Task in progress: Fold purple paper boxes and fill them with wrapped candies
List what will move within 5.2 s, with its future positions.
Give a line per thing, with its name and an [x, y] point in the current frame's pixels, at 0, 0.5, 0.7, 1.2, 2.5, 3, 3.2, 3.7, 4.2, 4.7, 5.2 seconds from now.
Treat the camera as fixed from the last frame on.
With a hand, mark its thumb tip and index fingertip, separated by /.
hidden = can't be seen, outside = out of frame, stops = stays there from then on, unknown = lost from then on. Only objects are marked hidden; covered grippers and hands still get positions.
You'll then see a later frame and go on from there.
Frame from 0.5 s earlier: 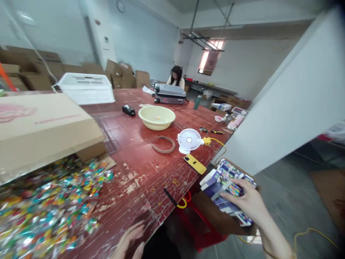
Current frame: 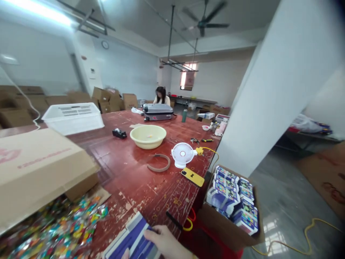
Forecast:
large stack of flat purple paper boxes: [132, 242] [139, 226] [138, 231] [140, 246] [140, 245] [136, 248] [137, 248] [139, 245] [140, 246] [141, 242] [144, 241]
scissors with yellow and red handles: [188, 222] [188, 222] [188, 222] [191, 229] hidden outside outside outside outside outside [199, 228]
white paper band: [129, 240] [129, 243] [129, 244] [128, 249] stops
right hand: [143, 235]/[145, 234] [145, 225]/[142, 205] [155, 235]/[150, 223] [189, 231]/[191, 225] unknown

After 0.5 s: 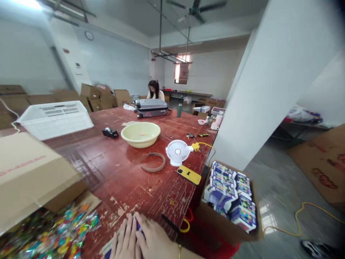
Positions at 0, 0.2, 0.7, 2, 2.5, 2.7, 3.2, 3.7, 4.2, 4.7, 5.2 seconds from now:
large stack of flat purple paper boxes: [129, 237] [129, 244] outside outside outside outside [131, 258] outside [133, 255] [136, 254] [137, 256]
scissors with yellow and red handles: [184, 223] [184, 223] [188, 231] hidden outside outside outside outside outside [197, 228] [189, 223]
right hand: [137, 235]/[134, 213] [148, 246]/[142, 232] [186, 234]/[188, 227] unknown

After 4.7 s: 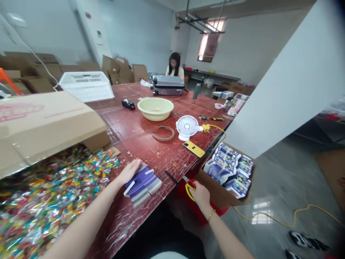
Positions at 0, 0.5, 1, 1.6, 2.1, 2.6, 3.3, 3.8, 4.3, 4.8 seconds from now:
large stack of flat purple paper boxes: [142, 185] [143, 186] [142, 186] [139, 186] [139, 187] [140, 186] [142, 186] [137, 189] [130, 194] [125, 197]
small stack of flat purple paper boxes: hidden hidden hidden hidden hidden hidden hidden [146, 184] [154, 169] [156, 150]
scissors with yellow and red handles: [190, 186] [184, 182] [185, 183] [175, 180] stops
white paper band: [130, 187] [130, 187] [130, 187] [130, 187] [125, 189] [129, 186] [132, 188] [138, 186] [144, 184] [144, 184]
left hand: [140, 161]/[145, 166] [140, 161]/[146, 167] [139, 162]/[146, 168] [126, 167]/[132, 165] [134, 188]/[118, 185] [139, 183]/[127, 175] [137, 183]/[134, 173] [136, 187]/[129, 174] [134, 189]/[120, 176] [129, 191]/[108, 181]
right hand: [190, 188]/[192, 184] [184, 179]/[185, 178] [191, 176]/[188, 178] [149, 192]/[152, 177] [147, 183]/[150, 174] [135, 172]/[142, 165] [135, 170]/[139, 171] [137, 176]/[142, 166] [148, 163]/[151, 161] [154, 152]/[152, 139]

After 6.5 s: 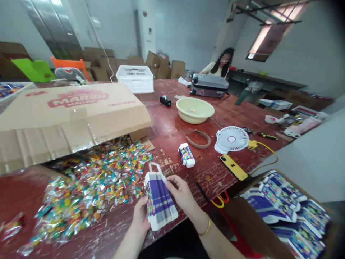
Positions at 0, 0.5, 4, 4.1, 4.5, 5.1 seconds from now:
large stack of flat purple paper boxes: [161, 200] [150, 192] [113, 249] [117, 237] [124, 177] [115, 239]
white paper band: [158, 168] [207, 171] hidden hidden hidden hidden
pile of colorful wrapped candies: [92, 187] [92, 187] [92, 187] [92, 187] [97, 183] [103, 180]
left hand: [151, 199]/[155, 196] [139, 187]/[145, 180] outside/[107, 227] [75, 253]/[64, 230] [101, 206]/[68, 196] [41, 219]/[17, 215]
right hand: [166, 182]/[166, 182] [216, 186]/[212, 189] outside/[126, 215] [110, 250]/[120, 217] [122, 184]/[128, 175] [119, 243]/[122, 215]

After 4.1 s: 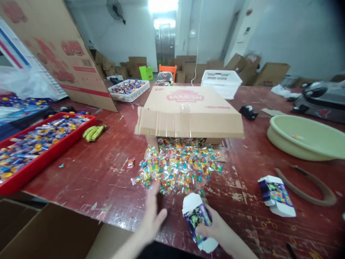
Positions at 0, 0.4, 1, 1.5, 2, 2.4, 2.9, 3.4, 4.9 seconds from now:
large stack of flat purple paper boxes: [199, 222] [204, 171] [195, 221] [204, 172] [167, 220] [151, 200] [156, 201] [160, 199] [159, 198]
pile of colorful wrapped candies: [178, 167] [181, 163] [185, 163] [185, 161] [192, 166] stops
left hand: [166, 205]/[159, 183] [174, 181]/[158, 160] [148, 166]/[138, 156] [171, 164]/[156, 162] [169, 239]/[161, 190] [153, 209]/[137, 186] [182, 213]/[163, 186] [192, 219]/[187, 194] [196, 213]/[185, 190]
right hand: [193, 228]/[191, 202] [200, 176]/[199, 170] [200, 229]/[191, 202] [201, 178]/[202, 169] [174, 230]/[165, 206] [176, 186]/[168, 179] [183, 204]/[182, 197] [198, 202]/[198, 197] [205, 199]/[198, 196]

